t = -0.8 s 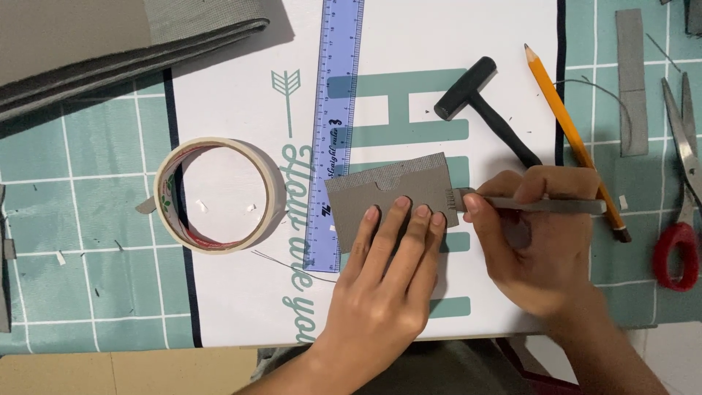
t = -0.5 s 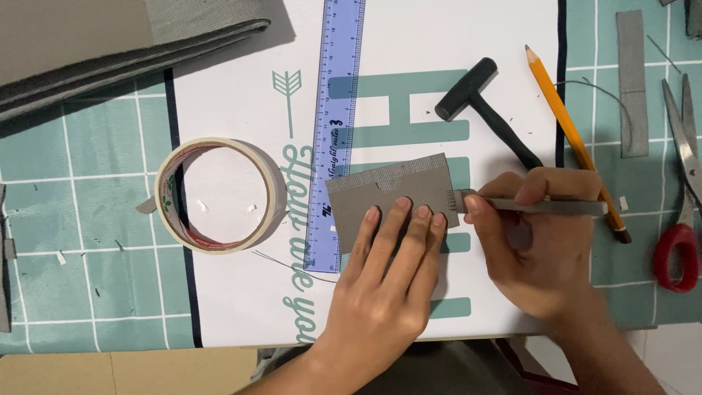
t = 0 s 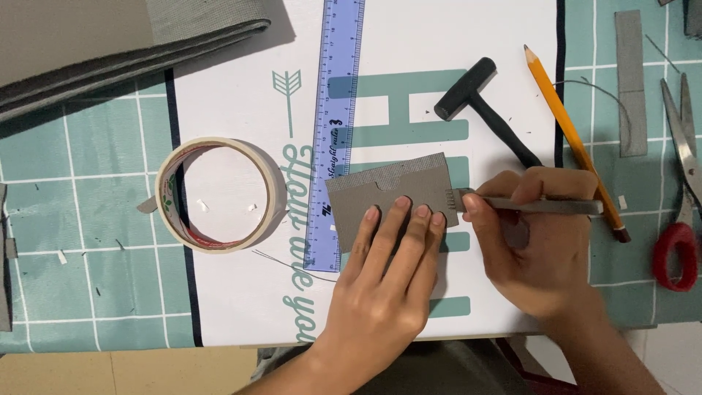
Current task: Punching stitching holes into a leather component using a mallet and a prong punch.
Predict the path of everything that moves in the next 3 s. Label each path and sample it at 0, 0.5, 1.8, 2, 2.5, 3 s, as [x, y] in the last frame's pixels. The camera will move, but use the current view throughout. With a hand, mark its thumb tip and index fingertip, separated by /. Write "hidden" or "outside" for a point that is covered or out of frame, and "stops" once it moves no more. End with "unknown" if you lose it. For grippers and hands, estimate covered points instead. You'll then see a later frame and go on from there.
metal prong punch: [525, 204] [519, 213] [494, 205] [495, 220] [494, 216] [481, 216]
black mallet: [497, 125] [497, 125] [497, 125] [497, 125] [630, 125] [537, 193]
left hand: [425, 249]/[437, 219] [425, 249]/[437, 221] [494, 226]/[507, 210] [495, 232]/[490, 213] [491, 234]/[485, 214] [480, 236]/[474, 213]
right hand: [474, 196]/[480, 211] [463, 195]/[496, 229] [465, 216]/[473, 205] [510, 204]/[564, 150] outside [685, 324]/[649, 276]

